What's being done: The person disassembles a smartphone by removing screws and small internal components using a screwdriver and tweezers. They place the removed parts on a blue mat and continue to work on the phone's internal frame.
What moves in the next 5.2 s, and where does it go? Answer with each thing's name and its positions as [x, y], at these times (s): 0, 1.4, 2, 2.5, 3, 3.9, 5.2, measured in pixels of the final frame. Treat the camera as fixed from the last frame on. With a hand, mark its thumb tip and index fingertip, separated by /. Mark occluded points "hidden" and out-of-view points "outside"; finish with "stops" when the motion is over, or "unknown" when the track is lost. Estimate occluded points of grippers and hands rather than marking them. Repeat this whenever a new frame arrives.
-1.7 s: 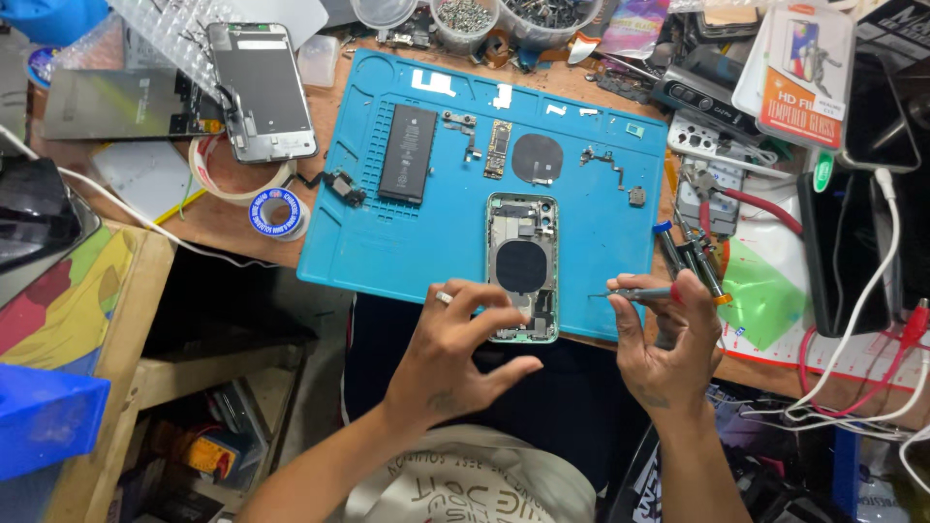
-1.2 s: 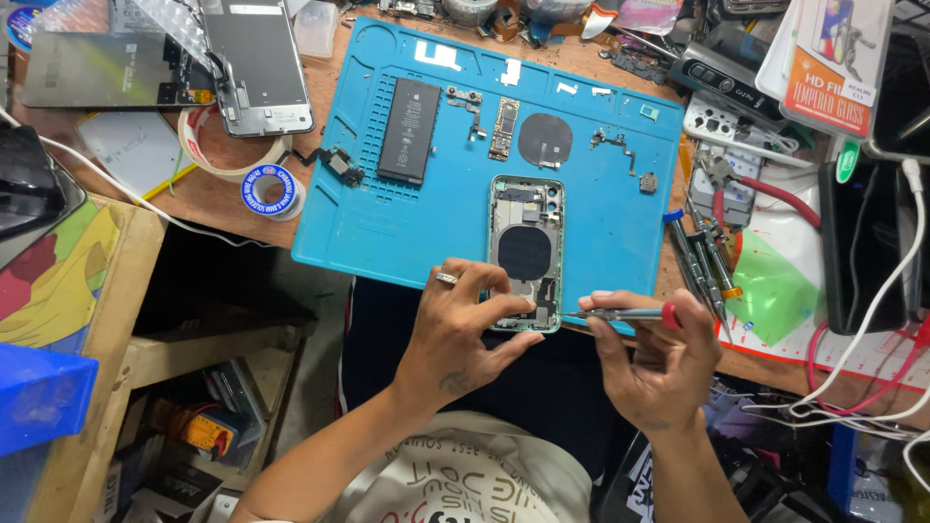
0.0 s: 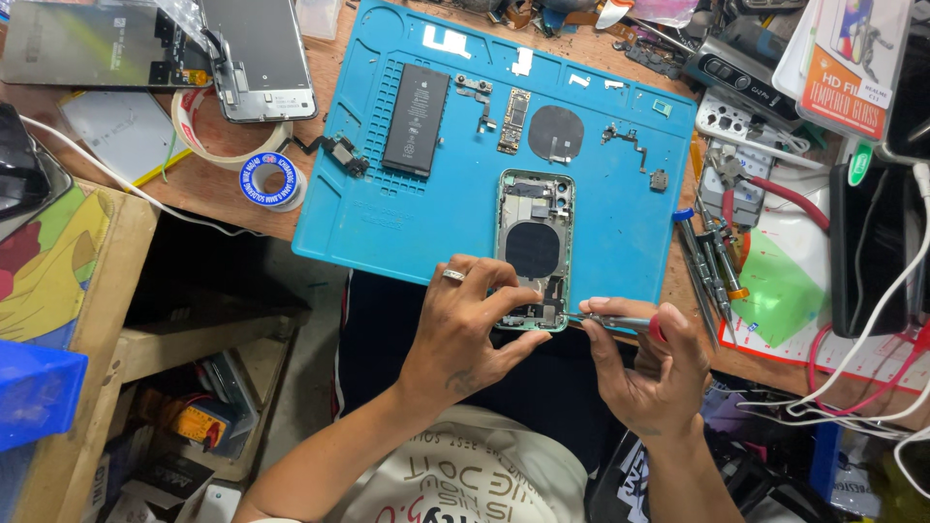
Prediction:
silver precision screwdriver with red cap: [613, 321] [607, 324] [671, 321] [631, 327] [617, 325] [593, 323] [564, 317]
left hand: [547, 340]/[531, 302] [538, 343]/[521, 305] [522, 341]/[511, 296] [522, 342]/[512, 293] [521, 340]/[510, 304] [521, 340]/[510, 304] [518, 340]/[503, 307]
right hand: [592, 327]/[665, 297] [581, 326]/[638, 309] [632, 324]/[746, 302] [599, 329]/[695, 304] [591, 327]/[678, 303] [568, 330]/[637, 299] [559, 336]/[589, 305]

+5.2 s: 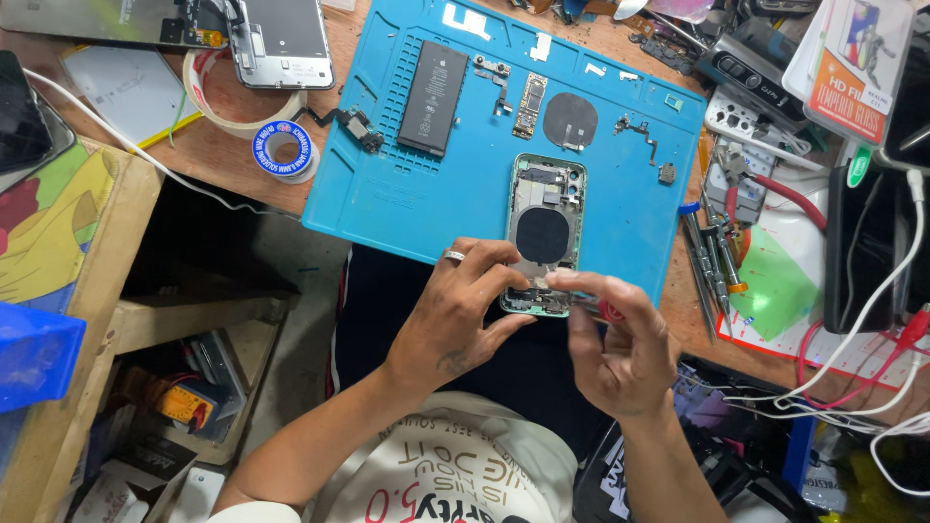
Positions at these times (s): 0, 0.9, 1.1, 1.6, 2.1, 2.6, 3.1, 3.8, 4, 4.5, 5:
silver precision screwdriver with red cap: [584, 298] [595, 303] [592, 312] [592, 300] [642, 294] [721, 279] [728, 267] [725, 268] [722, 269] [730, 274] [719, 279]
left hand: [531, 323]/[519, 288] [533, 326]/[524, 270] [533, 323]/[523, 275] [533, 327]/[522, 279] [551, 304]/[543, 276] [595, 263]/[587, 258] [624, 169]/[625, 178] [614, 179]/[621, 182] [611, 192]/[627, 187] [559, 257]/[570, 255] [547, 317]/[537, 290]
right hand: [576, 317]/[613, 286] [588, 315]/[624, 286] [572, 321]/[615, 296] [577, 309]/[629, 281] [629, 302]/[712, 277] [706, 283]/[814, 270] [721, 267]/[804, 261] [723, 267]/[804, 263] [720, 268]/[801, 262] [739, 280]/[796, 247] [727, 279]/[765, 253]

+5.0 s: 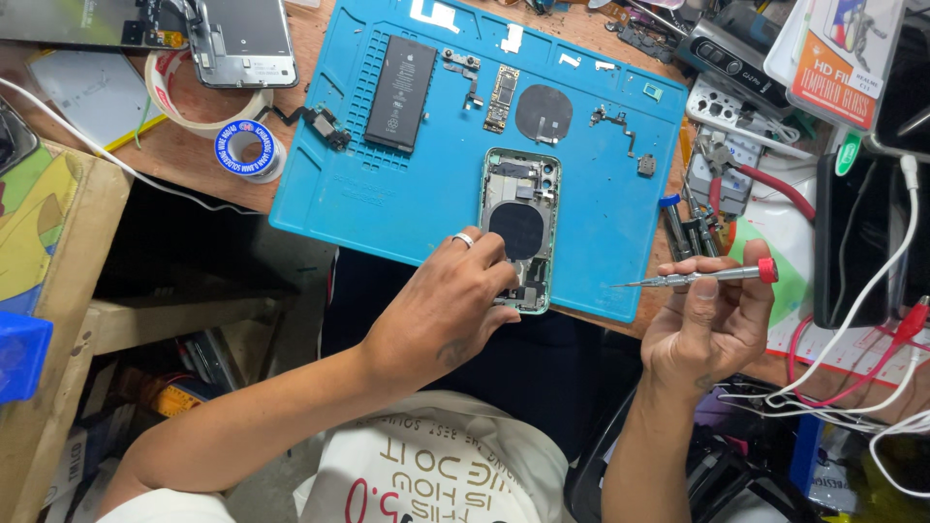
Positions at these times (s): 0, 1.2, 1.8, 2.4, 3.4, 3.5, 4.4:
silver precision screwdriver with red cap: [697, 278] [583, 330] [589, 326] [657, 327] [692, 315] stops
left hand: [513, 319]/[502, 291] [514, 318]/[510, 288] [515, 298]/[509, 289] [532, 291]/[519, 288] [587, 190]/[586, 190] [610, 193]/[592, 192] [585, 177]/[586, 180]
right hand: [705, 278]/[746, 250] [592, 338]/[631, 330] [593, 333]/[634, 326] [660, 329]/[705, 330] [694, 316]/[737, 318] stops

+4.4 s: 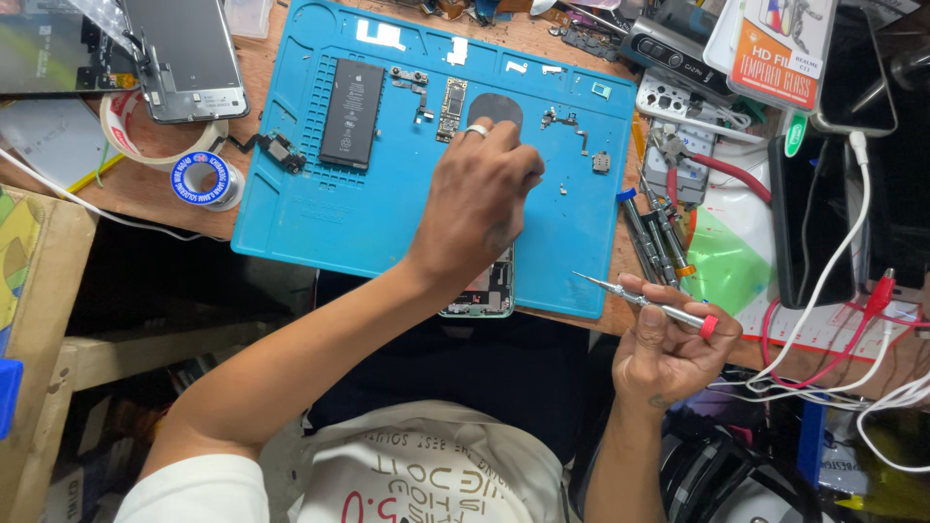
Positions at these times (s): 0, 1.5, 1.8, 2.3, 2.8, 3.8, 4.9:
silver precision screwdriver with red cap: [650, 304] [558, 218] [600, 230] [595, 315] [525, 313] [451, 307] [452, 308]
left hand: [529, 177]/[531, 180] [452, 308]/[447, 288] [442, 294]/[443, 287] [457, 331]/[452, 293] [447, 340]/[436, 271] [438, 335]/[426, 280] [436, 333]/[423, 278]
right hand: [649, 306]/[694, 305] [546, 218]/[547, 182] [585, 211]/[581, 194] [585, 318]/[585, 290] [505, 316]/[553, 277] [435, 311]/[447, 273] [429, 333]/[418, 304]

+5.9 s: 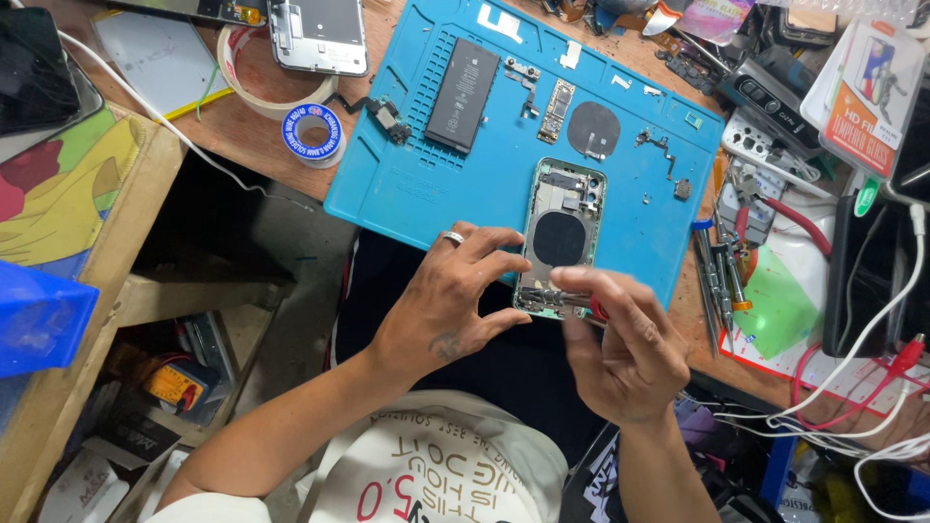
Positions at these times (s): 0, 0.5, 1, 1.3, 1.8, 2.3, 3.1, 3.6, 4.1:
silver precision screwdriver with red cap: [575, 301] [581, 298] [611, 299] [694, 306] [730, 316] [741, 320] [680, 319] [587, 306] [570, 299]
left hand: [525, 324]/[523, 268] [526, 327]/[522, 268] [531, 300]/[527, 283] [560, 279]/[550, 271] [620, 179]/[622, 191] [607, 177]/[613, 188] [542, 261]/[556, 235] [524, 330]/[525, 272] [524, 330]/[519, 275]
right hand: [566, 313]/[601, 283] [582, 307]/[619, 279] [625, 306]/[687, 277] [703, 314]/[788, 300] [741, 323]/[822, 318] [756, 328]/[834, 319] [687, 328]/[760, 308] [579, 311]/[620, 292] [563, 306]/[602, 289]

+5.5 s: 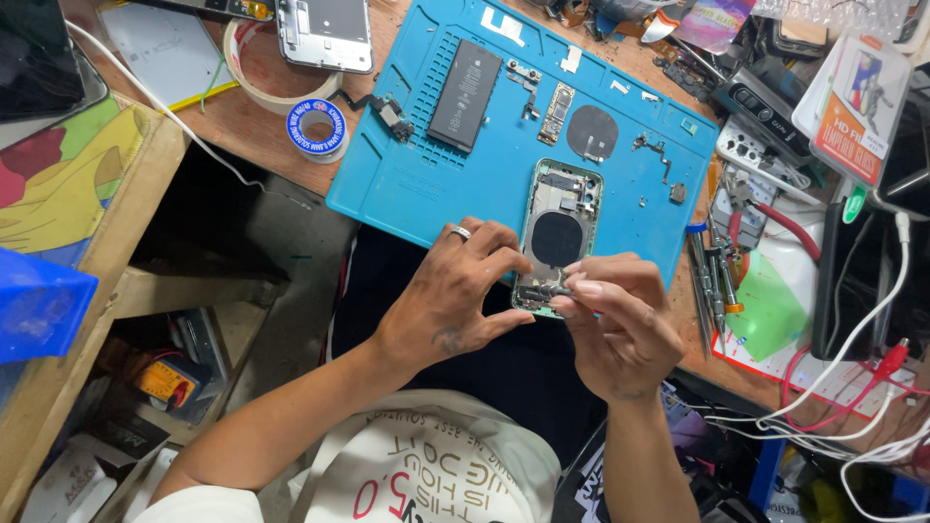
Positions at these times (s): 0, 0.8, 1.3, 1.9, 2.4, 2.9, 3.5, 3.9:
silver precision screwdriver with red cap: [567, 289] [575, 283] [604, 285] [649, 289] [719, 301] [722, 301] [718, 302] [725, 305]
left hand: [527, 325]/[524, 270] [530, 324]/[524, 268] [530, 321]/[523, 272] [532, 287]/[526, 277] [634, 186]/[630, 186] [609, 175]/[619, 188] [604, 182]/[624, 186] [616, 178]/[624, 183]
right hand: [550, 295]/[577, 273] [560, 318]/[598, 271] [597, 296]/[652, 260] [653, 295]/[729, 277] [728, 303]/[804, 299] [729, 306]/[799, 298] [726, 305]/[795, 298] [731, 308]/[807, 303]

